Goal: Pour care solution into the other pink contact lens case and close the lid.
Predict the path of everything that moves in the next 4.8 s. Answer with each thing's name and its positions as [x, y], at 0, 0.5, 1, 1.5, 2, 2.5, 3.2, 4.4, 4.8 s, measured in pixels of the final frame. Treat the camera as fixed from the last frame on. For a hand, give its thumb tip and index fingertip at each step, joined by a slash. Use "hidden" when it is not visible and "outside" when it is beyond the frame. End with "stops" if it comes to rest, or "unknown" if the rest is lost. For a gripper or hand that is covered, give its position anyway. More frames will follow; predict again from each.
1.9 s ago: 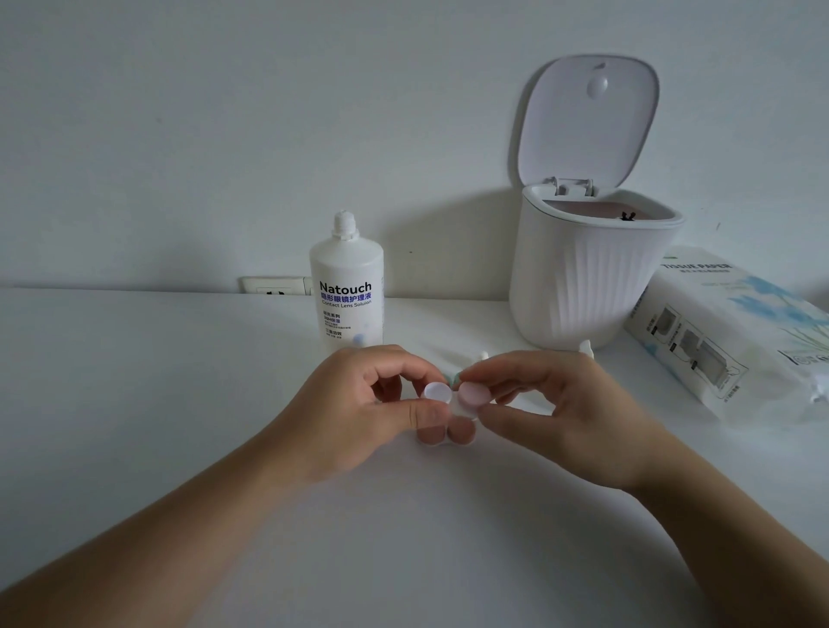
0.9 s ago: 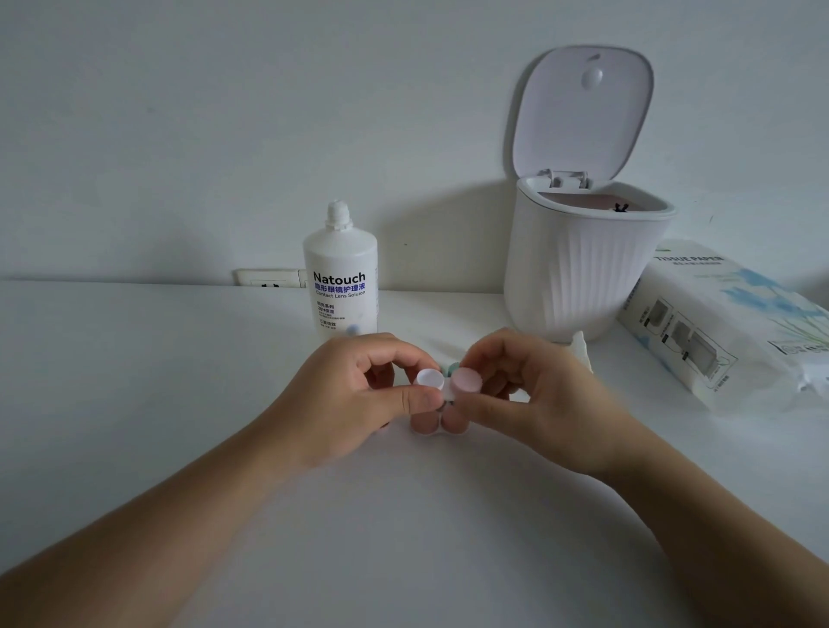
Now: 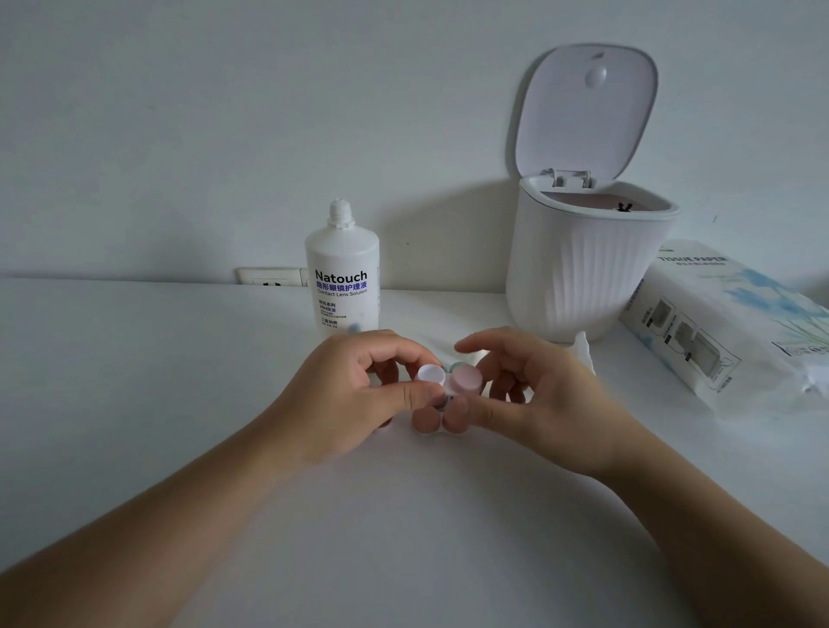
pink lens case lid: hidden hidden hidden hidden hidden [379, 418] [400, 344] [439, 377] [437, 377]
left hand: [442, 389]/[439, 373] [442, 388]/[439, 373] [444, 391]/[443, 376] [445, 387]/[441, 374] [446, 417]/[442, 372] [392, 442]/[404, 393] [408, 356]/[415, 342] [440, 383]/[444, 376] [442, 395]/[425, 371]
right hand: [450, 404]/[459, 360] [457, 392]/[462, 379] [450, 412]/[459, 363] [460, 389]/[453, 372] [464, 388]/[461, 377] stops

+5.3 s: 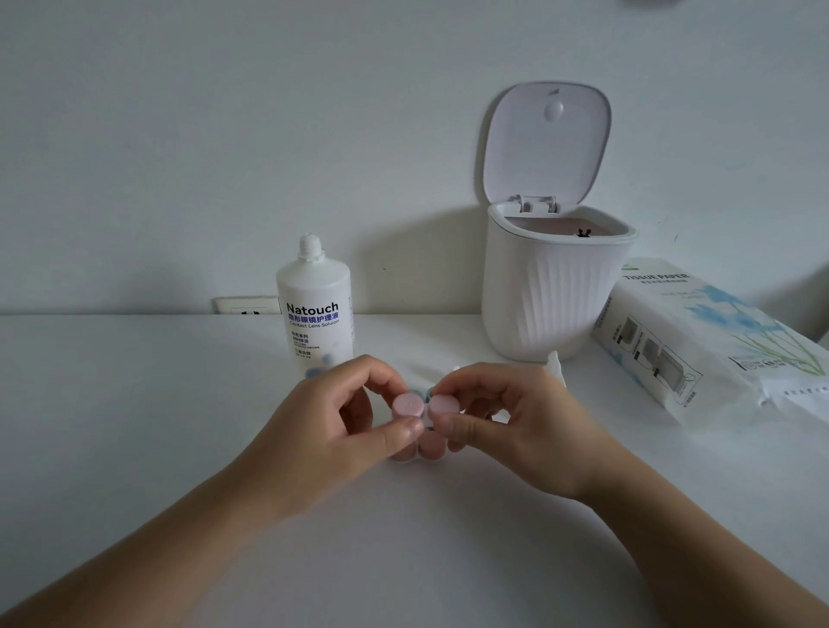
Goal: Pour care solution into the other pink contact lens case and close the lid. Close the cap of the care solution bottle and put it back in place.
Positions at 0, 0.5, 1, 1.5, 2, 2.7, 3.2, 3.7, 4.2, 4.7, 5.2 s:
pink contact lens case: [426, 414] [425, 417] [426, 417] [425, 418] [422, 424] [422, 462] [415, 494] stops
pink lens case lid: [444, 407] [443, 408] [444, 407] [443, 408] [441, 415] [440, 456] [433, 489] stops
pink lens case lid: [408, 407] [409, 411] [408, 410] [407, 412] [403, 420] [404, 458] [399, 487] stops
white Natouch solution bottle: [316, 317] [316, 317] [316, 317] [316, 317] [316, 317] [316, 317] [316, 317] [316, 317] [318, 335] [344, 327] [366, 344]
small white bottle cap: [449, 373] [449, 373] [449, 373] [449, 373] [449, 373] [449, 373] [449, 373] [447, 373] [431, 330] [374, 235] [410, 247]
left hand: [417, 424]/[409, 397] [415, 421]/[418, 400] [414, 426]/[428, 389] [416, 435]/[422, 384] [419, 436]/[406, 423] [420, 474]/[417, 456] [406, 515]/[409, 475] [306, 330]/[276, 315] [348, 358]/[318, 314] [361, 383]/[333, 304] [377, 403]/[361, 315]
right hand: [438, 419]/[435, 407] [437, 420]/[436, 408] [439, 419]/[437, 405] [437, 421]/[435, 405] [432, 437]/[429, 414] [436, 477]/[432, 454] [468, 386]/[472, 393] [448, 380]/[437, 365] [443, 337]/[446, 332] [409, 267]/[398, 250] [407, 258]/[434, 286]

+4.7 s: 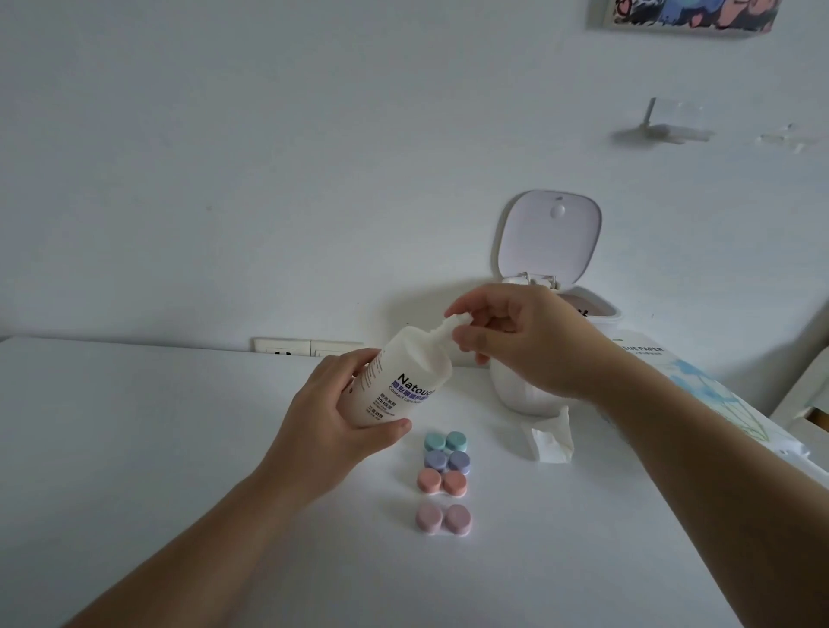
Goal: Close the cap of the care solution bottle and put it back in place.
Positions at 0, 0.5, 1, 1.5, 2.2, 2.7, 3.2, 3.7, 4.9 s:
white Natouch solution bottle: [399, 378] [415, 393] [417, 399] [425, 408] [412, 387] [371, 589] [389, 495] [600, 349] hidden
small white bottle cap: [457, 322] [487, 336] [487, 356] [482, 347] [476, 335] [434, 432] [421, 379] [629, 260] hidden
left hand: [408, 424]/[388, 358] [418, 442]/[411, 369] [416, 445]/[414, 370] [429, 457]/[424, 379] [425, 442]/[404, 365] outside/[380, 530] [400, 503]/[388, 472] [628, 358]/[588, 360] unknown
right hand: [456, 335]/[449, 322] [463, 332]/[472, 350] [465, 356]/[491, 374] [468, 353]/[517, 382] [507, 385]/[500, 397] [589, 553]/[571, 535] [589, 572]/[557, 549] outside/[819, 370] unknown

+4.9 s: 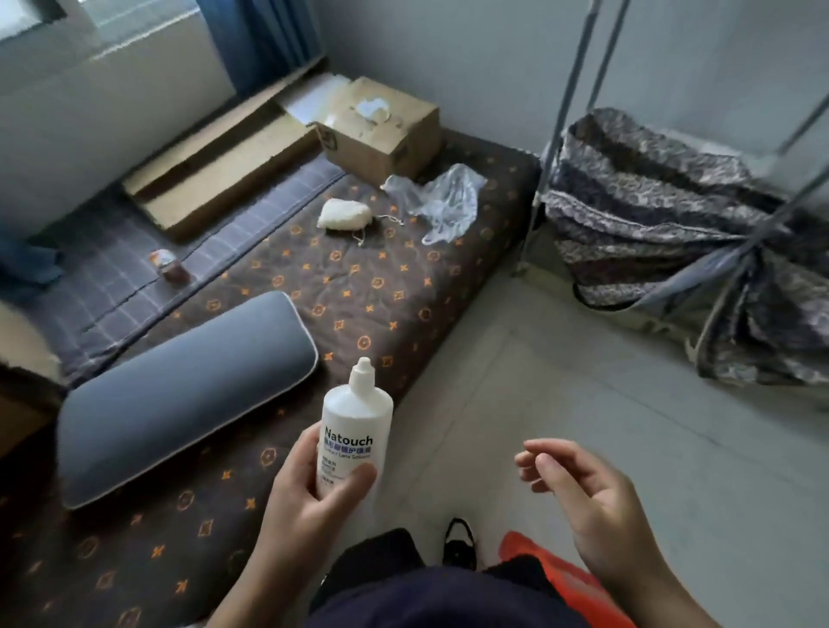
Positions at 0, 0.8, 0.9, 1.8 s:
white Natouch solution bottle: [351, 444] [538, 206] [563, 188] [674, 81]
small white bottle cap: [363, 374] [579, 177] [603, 161] [704, 63]
left hand: [369, 476]/[360, 433] [545, 218]/[547, 203] [571, 198]/[571, 185] [686, 80]/[674, 85]
right hand: [541, 461]/[524, 449] [646, 273]/[636, 264] [658, 260]/[652, 247] [763, 113]/[754, 112]

